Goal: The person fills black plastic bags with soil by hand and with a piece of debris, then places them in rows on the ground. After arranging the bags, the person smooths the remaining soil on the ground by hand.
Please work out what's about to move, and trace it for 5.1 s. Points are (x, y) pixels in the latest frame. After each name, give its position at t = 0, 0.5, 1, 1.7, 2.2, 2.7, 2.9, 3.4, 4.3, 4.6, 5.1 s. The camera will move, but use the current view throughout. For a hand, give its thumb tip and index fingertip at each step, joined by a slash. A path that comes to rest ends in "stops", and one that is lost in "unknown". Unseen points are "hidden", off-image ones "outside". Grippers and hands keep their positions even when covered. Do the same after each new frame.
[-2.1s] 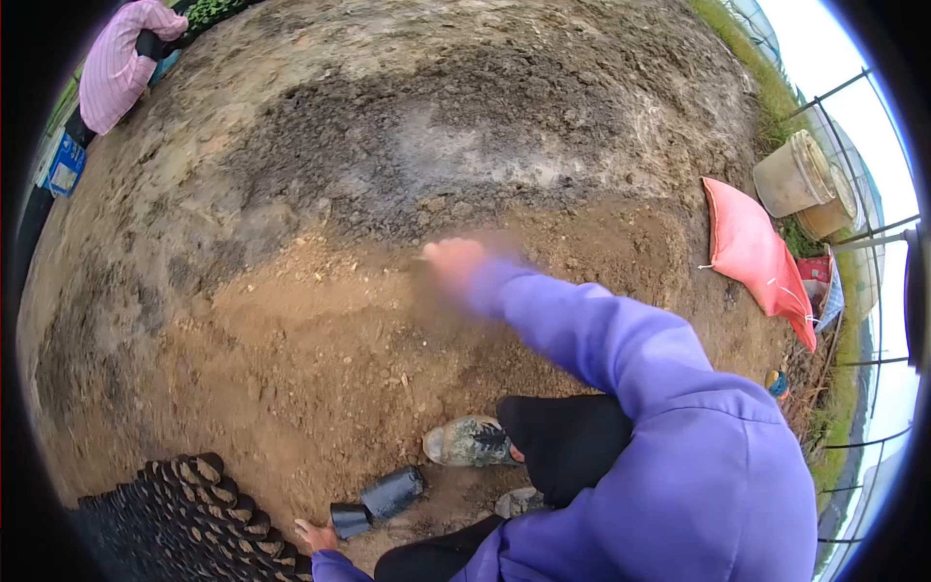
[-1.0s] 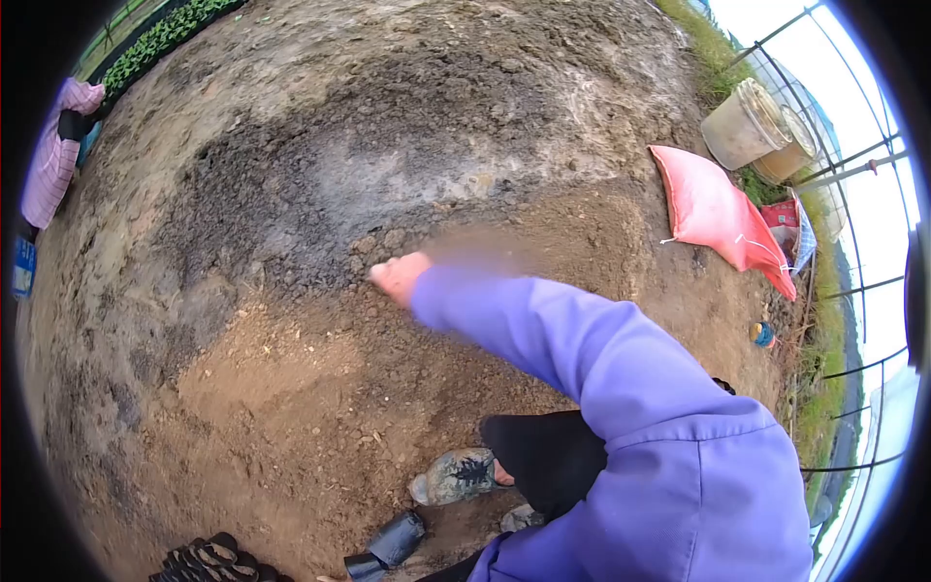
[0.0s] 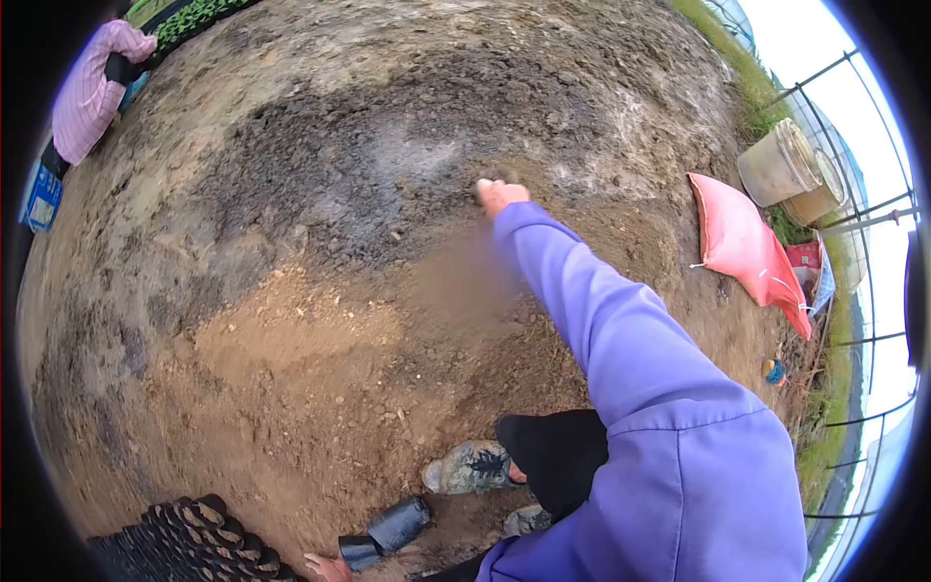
flat white soil-stained shard: hidden hidden hidden hidden hidden (321, 217) hidden hidden (580, 400) (576, 386) (567, 359)
right hand: (492, 195)/(490, 193) (524, 249)/(519, 242) (564, 204)/(559, 196) (584, 202)/(583, 198) (418, 268)/(418, 261) (326, 219)/(325, 215) (289, 290)/(284, 285) (266, 265)/(266, 262) (583, 388)/(572, 376) (529, 381)/(531, 371) (473, 340)/(479, 336)

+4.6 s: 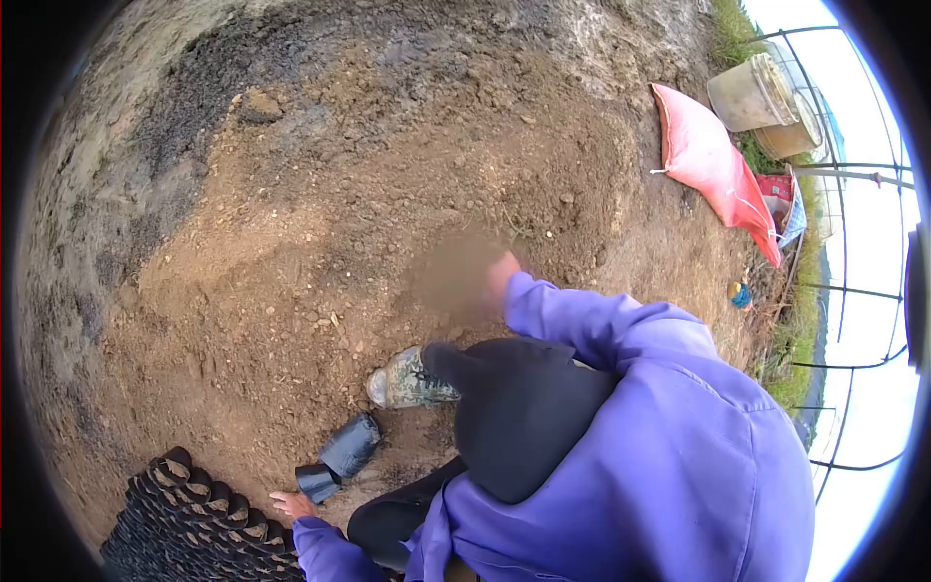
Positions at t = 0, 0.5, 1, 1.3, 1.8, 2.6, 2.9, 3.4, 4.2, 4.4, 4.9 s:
flat white soil-stained shard: (523, 280) (510, 248) (494, 211) (497, 202) (502, 183) (460, 215) (445, 227) (464, 283) (215, 402) (246, 482) (300, 396)
left hand: (299, 509)/(284, 506) (298, 512)/(286, 497) (287, 491)/(271, 494) (285, 491)/(269, 492) (289, 490)/(269, 496) (291, 496)/(274, 485) (294, 492)/(268, 490) (308, 479)/(271, 495) (302, 484)/(268, 503) (303, 485)/(267, 503) (326, 490)/(301, 489)
right hand: (475, 279)/(477, 270) (414, 239)/(420, 236) (502, 217)/(497, 179) (517, 248)/(523, 223) (510, 175)/(498, 158) (510, 259)/(513, 259) (451, 202)/(451, 191) (474, 283)/(482, 273) (205, 413)/(212, 388) (246, 480)/(242, 477) (293, 393)/(289, 392)

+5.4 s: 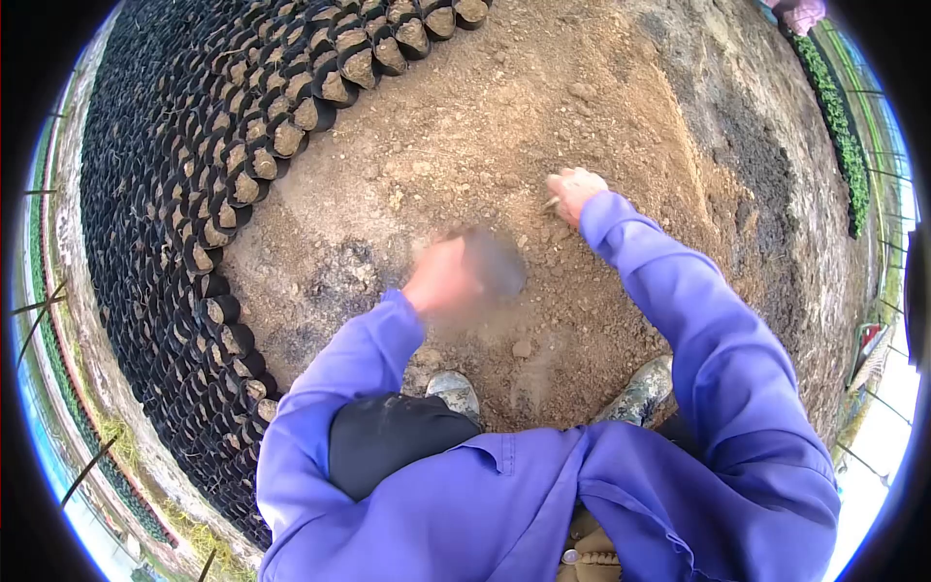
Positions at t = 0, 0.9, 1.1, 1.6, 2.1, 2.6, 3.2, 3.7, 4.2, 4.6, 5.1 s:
flat white soil-stained shard: (554, 201) (570, 322) (559, 361) (555, 365) (590, 320) (546, 254) (497, 242) (518, 268) (581, 265) (579, 279) (505, 242)
long stack of black plastic bags: (495, 265) (466, 314) (467, 319) (467, 319) (467, 319) (467, 319) (467, 319) (467, 319) (467, 319) (468, 324) (453, 331)
black plastic planting bag: hidden hidden hidden hidden (466, 284) (445, 243) (410, 241) (321, 268) (219, 268) stops
left hand: (493, 284)/(486, 247) (446, 336)/(448, 307) (386, 275)/(362, 260) (390, 220)/(370, 202) (437, 301)/(436, 295) (431, 280)/(437, 274) (428, 282)/(422, 270) (338, 290)/(333, 284) (228, 278)/(219, 274) (438, 313)/(443, 299) (406, 284)/(410, 279)
right hand: (555, 199)/(554, 192) (584, 318)/(577, 296) (573, 355)/(563, 346) (576, 360)/(566, 363) (603, 309)/(601, 307) (531, 251)/(525, 220) (516, 240)/(513, 221) (536, 265)/(532, 251) (598, 274)/(592, 270) (592, 269)/(588, 259) (508, 247)/(495, 227)

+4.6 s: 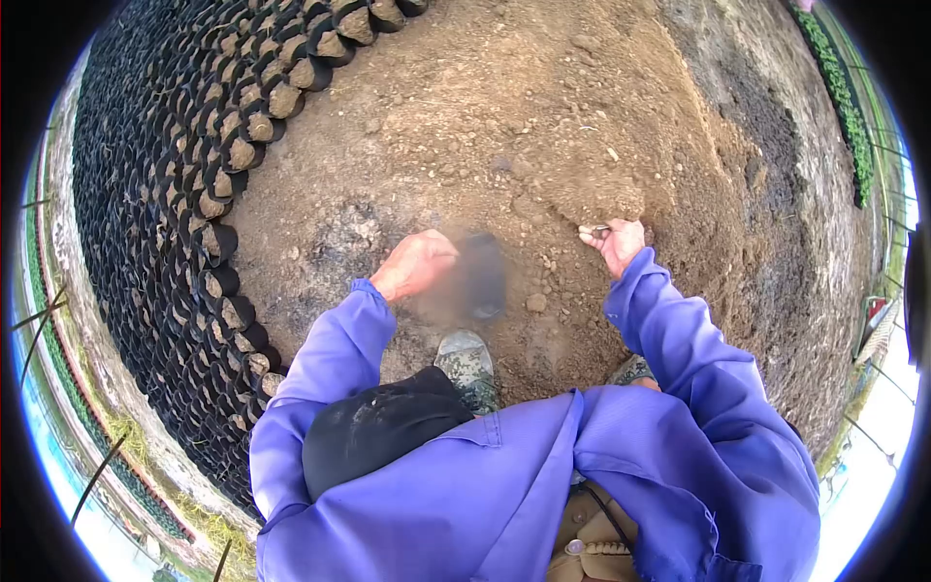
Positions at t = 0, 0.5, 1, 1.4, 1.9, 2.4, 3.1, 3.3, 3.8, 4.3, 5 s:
flat white soil-stained shard: (594, 228) (518, 183) (482, 179) (557, 233) (585, 199) (525, 183) (523, 216) (583, 259) (601, 203) (515, 191) (527, 195)
long stack of black plastic bags: (480, 276) (460, 288) stops
black plastic planting bag: hidden (413, 195) (401, 202) (229, 219) (225, 221) (225, 221) (225, 221) (225, 221) hidden hidden hidden
black plastic planting bag: hidden hidden hidden hidden hidden (415, 201) (354, 193) (246, 196) stops
left hand: (448, 264)/(453, 249) (413, 233)/(418, 226) (403, 230)/(396, 226) (249, 227)/(238, 229) (431, 270)/(433, 249) (408, 231)/(413, 224) (361, 221)/(350, 218) (264, 207)/(251, 208) (426, 280)/(427, 265) (409, 215)/(408, 213) (397, 204)/(385, 198)
right hand: (606, 217)/(602, 208) (521, 189)/(506, 169) (501, 175)/(500, 146) (575, 231)/(567, 223) (600, 190)/(592, 189) (534, 187)/(521, 152) (545, 216)/(543, 193) (598, 259)/(588, 246) (621, 203)/(616, 192) (536, 193)/(527, 169) (547, 198)/(546, 174)

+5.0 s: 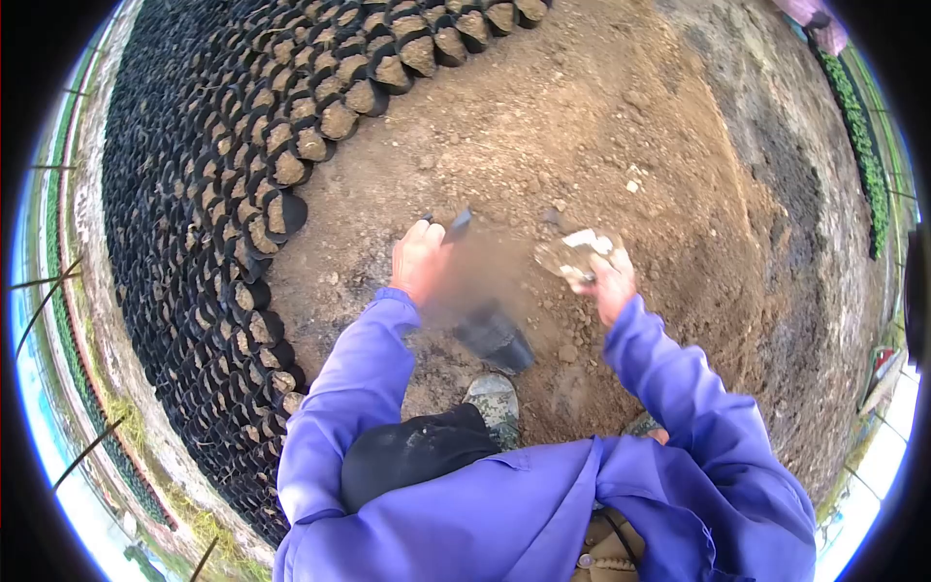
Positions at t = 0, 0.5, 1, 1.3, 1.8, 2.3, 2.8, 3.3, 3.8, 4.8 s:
flat white soil-stained shard: (575, 253) (598, 285) (609, 261) (626, 237) (622, 247) (499, 222) (592, 287) (643, 276) (608, 268) (602, 293)
black plastic planting bag: (454, 230) (325, 196) (301, 185) stops
black plastic planting bag: hidden hidden hidden hidden (466, 296) (471, 226) (403, 195) (326, 169) stops
black plastic planting bag: hidden hidden hidden hidden hidden hidden hidden hidden (466, 254) (373, 154)
left hand: (448, 247)/(437, 240) (344, 215)/(336, 202) (320, 205)/(308, 201) (318, 207)/(294, 186) (462, 303)/(458, 298) (469, 263)/(467, 259) (414, 221)/(404, 213) (408, 223)/(402, 210) (460, 273)/(460, 271) (392, 177)/(380, 168)
right hand: (594, 258)/(595, 234) (616, 286)/(612, 273) (631, 262)/(623, 256) (646, 240)/(639, 233) (637, 247)/(633, 228) (527, 224)/(515, 194) (615, 289)/(612, 269) (665, 278)/(661, 277) (628, 271)/(622, 253) (618, 298)/(612, 283)

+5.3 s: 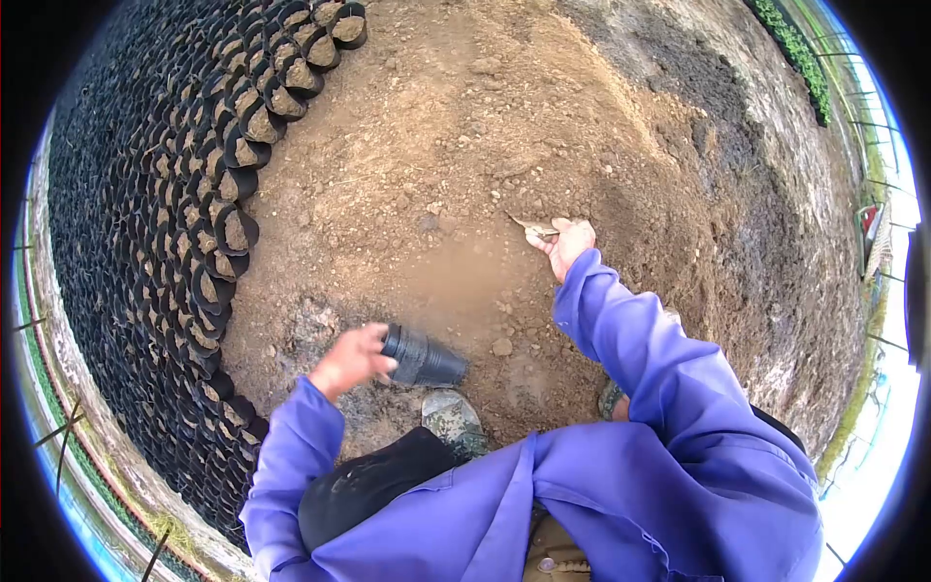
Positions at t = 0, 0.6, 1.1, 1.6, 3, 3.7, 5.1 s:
flat white soil-stained shard: (534, 227) (472, 207) (449, 205) (574, 290) (460, 215) (551, 214) (487, 250)
black plastic planting bag: hidden (361, 255) (372, 239) (248, 205) (241, 206) hidden hidden
black plastic planting bag: hidden hidden hidden (373, 329) (380, 230) (255, 178) (255, 178)
left hand: (394, 353)/(395, 343) (366, 284)/(371, 276) (382, 269)/(373, 270) (269, 222)/(257, 213) (380, 261)/(375, 261) (376, 327)/(381, 314) (323, 186)/(316, 180)
right hand: (553, 219)/(557, 217) (485, 207)/(476, 178) (470, 200)/(468, 177) (597, 281)/(586, 276) (481, 209)/(475, 184) (568, 209)/(564, 207) (510, 240)/(496, 230)

